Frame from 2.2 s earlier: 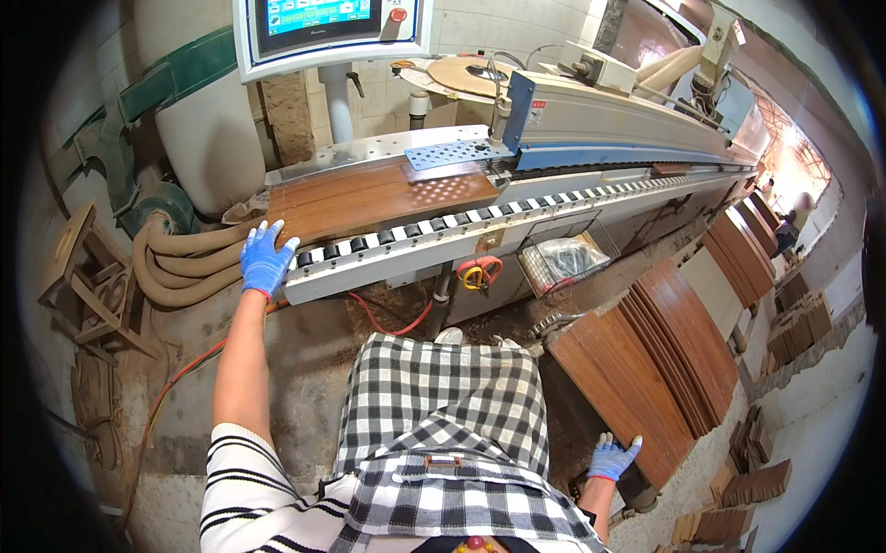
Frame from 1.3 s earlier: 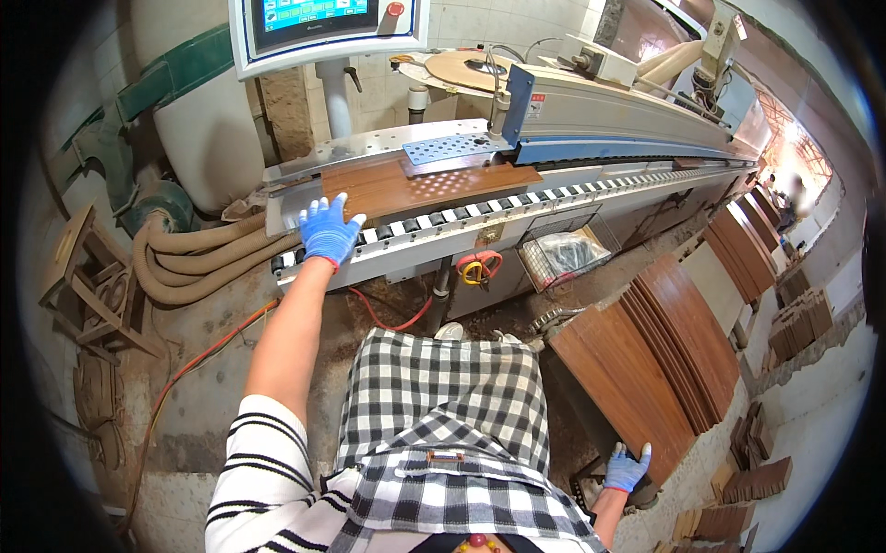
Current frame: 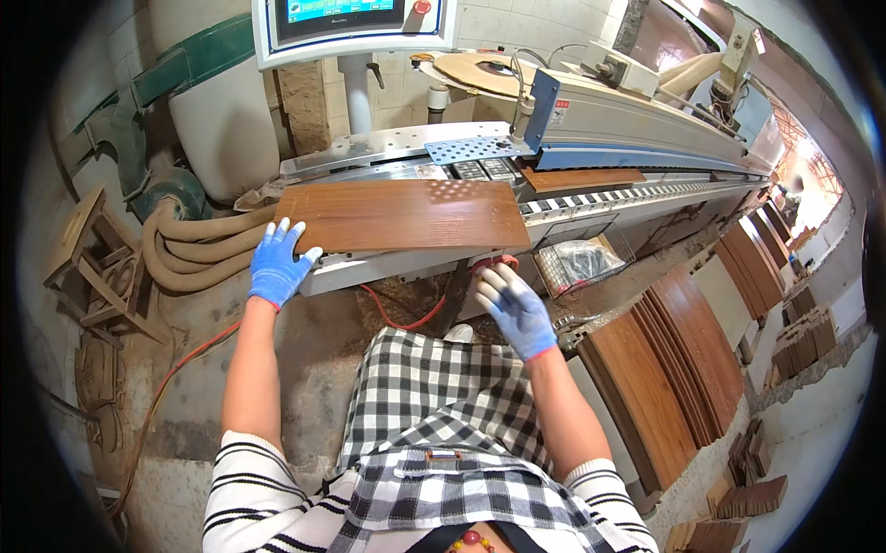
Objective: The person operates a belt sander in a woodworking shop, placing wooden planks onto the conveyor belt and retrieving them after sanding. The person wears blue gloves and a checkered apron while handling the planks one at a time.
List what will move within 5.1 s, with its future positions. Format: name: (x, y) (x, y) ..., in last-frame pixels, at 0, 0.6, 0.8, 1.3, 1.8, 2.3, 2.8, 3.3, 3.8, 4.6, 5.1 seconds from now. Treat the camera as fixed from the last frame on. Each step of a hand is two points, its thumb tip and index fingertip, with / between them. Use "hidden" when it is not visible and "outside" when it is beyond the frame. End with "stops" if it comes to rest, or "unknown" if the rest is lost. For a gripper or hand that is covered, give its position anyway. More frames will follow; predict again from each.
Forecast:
brown wooden plank: (401, 216) (406, 189) (405, 189) (401, 190) (397, 191) (402, 192) (419, 191) (432, 187) (481, 186) (664, 181) (664, 181)
brown wooden plank: (645, 394) (645, 394) (645, 394) (643, 399) (633, 400) (631, 399) (634, 400) (630, 398) (631, 397) (465, 261) (395, 200)
left hand: (314, 252)/(298, 224) (342, 225)/(316, 202) (341, 225)/(316, 201) unknown
right hand: (510, 278)/(496, 263) (588, 345)/(590, 327) (583, 360)/(584, 342) (638, 417)/(617, 414) (630, 421)/(607, 416) (635, 438)/(615, 429) (638, 449)/(619, 441) (644, 457)/(629, 446) (646, 459)/(637, 450) (531, 295)/(520, 295) (507, 286)/(503, 272)

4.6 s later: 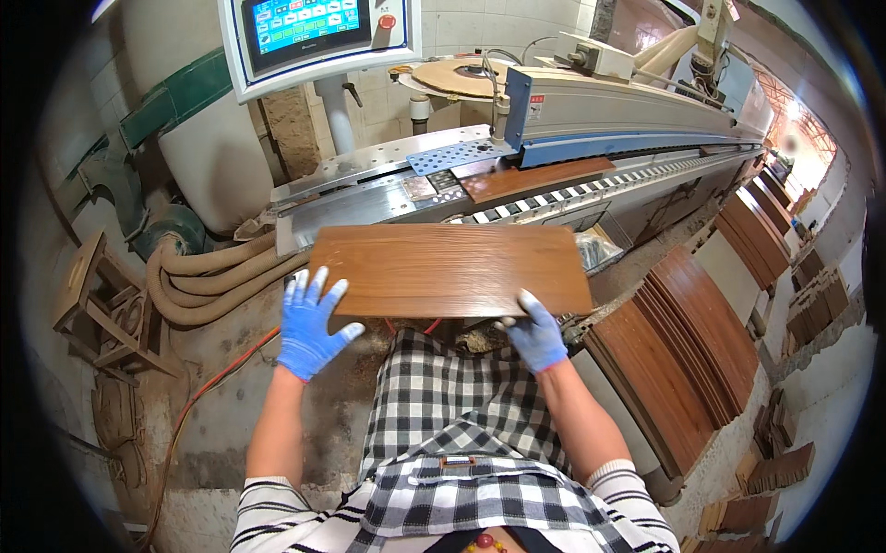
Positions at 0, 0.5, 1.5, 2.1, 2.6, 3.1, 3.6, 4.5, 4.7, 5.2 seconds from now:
brown wooden plank: (450, 270) (380, 216) (387, 205) (392, 208) (444, 205) (441, 213) (409, 221) (455, 195) (674, 155) (674, 155)
brown wooden plank: (656, 384) (656, 384) (656, 384) (656, 384) (656, 384) (638, 383) (607, 403) (612, 403) (585, 371) (440, 272)
left hand: (358, 327)/(341, 282) (316, 269)/(293, 246) (333, 248)/(308, 227) (336, 244)/(312, 223) (302, 245)/(288, 224) (299, 243)/(284, 221) (287, 254)/(276, 234) (385, 226)/(368, 207) (391, 237)/(378, 214) (357, 333)/(341, 287)
right hand: (527, 295)/(516, 296) (503, 288)/(498, 275) (591, 349)/(594, 330) (598, 348)/(599, 328) (569, 370)/(568, 355) (622, 426)/(597, 427) (610, 433)/(588, 435) (648, 452)/(639, 439) (643, 430)/(633, 419) (510, 296)/(502, 294)

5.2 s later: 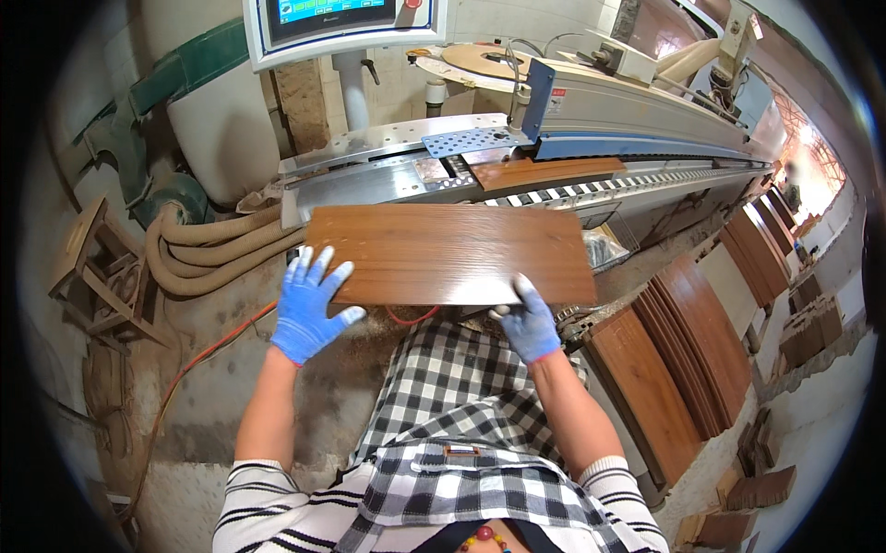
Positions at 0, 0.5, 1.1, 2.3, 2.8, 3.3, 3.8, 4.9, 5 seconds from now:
brown wooden plank: (450, 254) (395, 197) (405, 179) (408, 181) (403, 180) (413, 176) (446, 176) (704, 169) (704, 169)
brown wooden plank: (648, 391) (648, 391) (648, 391) (624, 399) (622, 402) (621, 399) (620, 402) (435, 246) (417, 232)
left hand: (359, 311)/(346, 264) (328, 244)/(308, 219) (343, 220)/(324, 198) (334, 226)/(317, 199) (309, 229)/(295, 209) (320, 226)/(307, 204) (364, 214)/(347, 192) (347, 290)/(334, 250) (331, 280)/(317, 244)
right hand: (516, 286)/(508, 283) (516, 293)/(509, 277) (594, 344)/(594, 327) (614, 419)/(596, 418) (599, 431)/(603, 423) (608, 450)/(629, 443) (635, 454)/(630, 445) (492, 275)/(482, 272) (479, 267)/(467, 260)

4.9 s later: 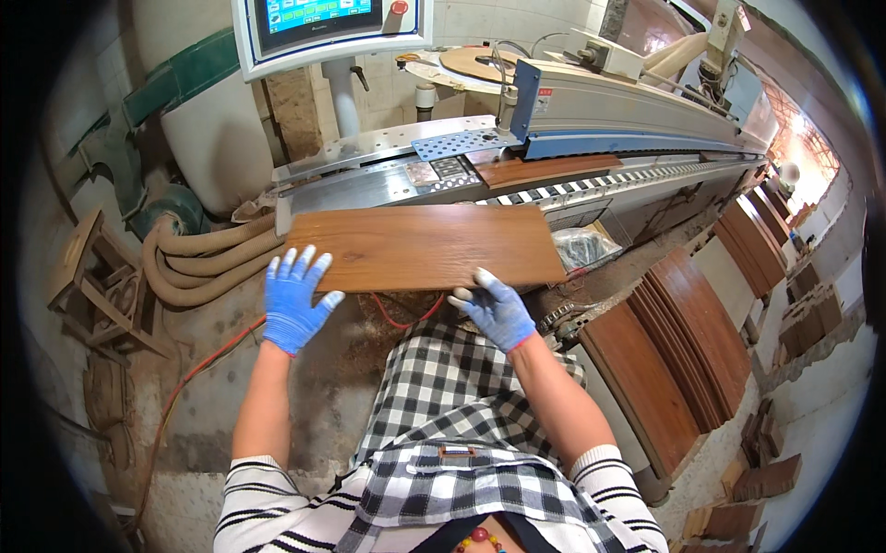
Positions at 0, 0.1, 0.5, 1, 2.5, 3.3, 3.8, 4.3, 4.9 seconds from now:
brown wooden plank: (422, 247) (405, 235) (401, 202) (398, 186) (393, 190) (408, 187) (455, 180) (681, 165) (681, 165)
brown wooden plank: (644, 384) (644, 384) (644, 384) (644, 384) (620, 395) (618, 394) (618, 393) (575, 337) (417, 241)
left hand: (341, 295)/(327, 256) (325, 286)/(310, 250) (326, 246)/(303, 221) (344, 226)/(318, 204) (335, 227)/(316, 205) (312, 232)/(298, 213) (371, 214)/(354, 196) (387, 234)/(374, 206) (322, 281)/(306, 248)
right hand: (483, 275)/(474, 273) (470, 268)/(459, 262) (547, 314)/(545, 299) (586, 337)/(583, 318) (618, 417)/(601, 419) (631, 437)/(616, 430) (644, 444)/(637, 434) (624, 402)/(617, 393) (473, 268)/(461, 262)

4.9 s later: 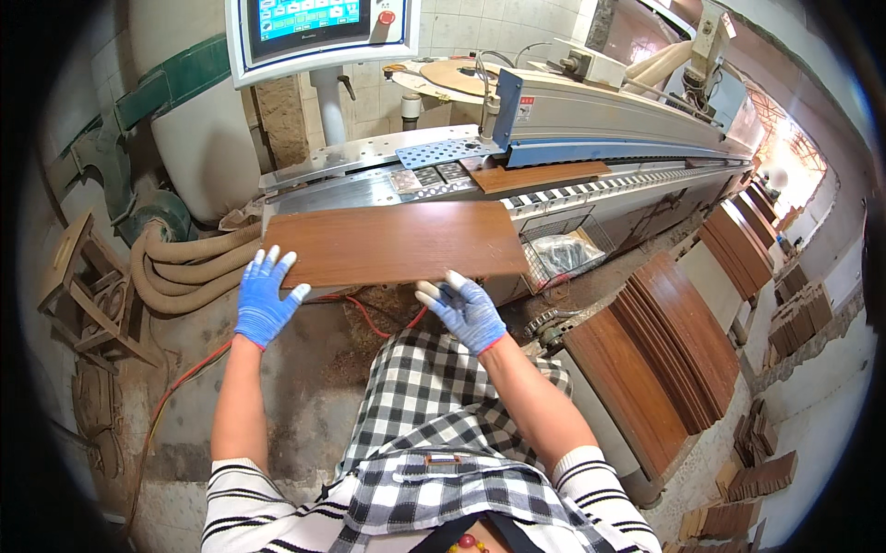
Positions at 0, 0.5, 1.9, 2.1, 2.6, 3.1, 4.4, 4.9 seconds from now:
brown wooden plank: (396, 243) (375, 197) (378, 191) (380, 191) (383, 192) (387, 190) (644, 160) (644, 160)
brown wooden plank: (631, 387) (631, 387) (627, 392) (606, 402) (597, 401) (596, 401) (481, 276) (360, 222)
left hand: (305, 288)/(290, 254) (314, 236)/(292, 215) (321, 232)/(301, 210) (320, 233)/(300, 211) (290, 243)/(276, 222) (287, 242)/(275, 222) (376, 305)/(366, 253) (296, 268)/(280, 240)
right hand: (455, 275)/(443, 268) (531, 337)/(537, 317) (625, 427)/(607, 427) (600, 427)/(586, 430) (602, 432)/(577, 435) (613, 442)/(589, 442) (561, 332)/(550, 325) (475, 275)/(463, 261)

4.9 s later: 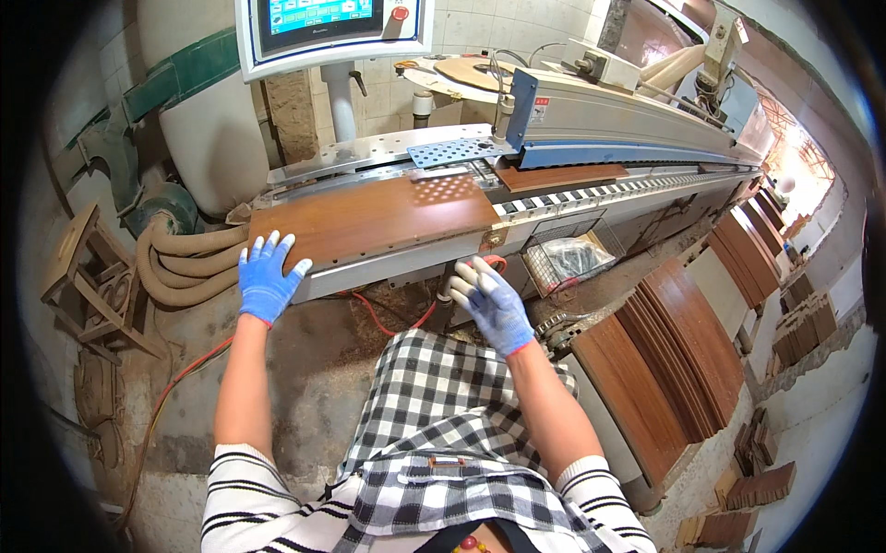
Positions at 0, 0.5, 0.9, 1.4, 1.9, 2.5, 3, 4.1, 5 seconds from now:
brown wooden plank: (371, 221) (388, 194) (390, 193) (389, 193) (389, 193) (389, 194) (395, 194) (507, 181) (507, 181)
brown wooden plank: (634, 395) (634, 395) (634, 395) (634, 401) (596, 410) (595, 409) (595, 409) (549, 336) (390, 204)
left hand: (305, 265)/(288, 236) (334, 227)/(314, 205) (333, 228)/(313, 205) unknown
right hand: (487, 278)/(475, 262) (573, 358)/(579, 331) (573, 368)/(576, 349) (637, 438)/(618, 438) (601, 441)/(585, 443) (608, 446)/(589, 449) (627, 457)/(611, 453) (611, 405)/(604, 393) (528, 337)/(535, 313)

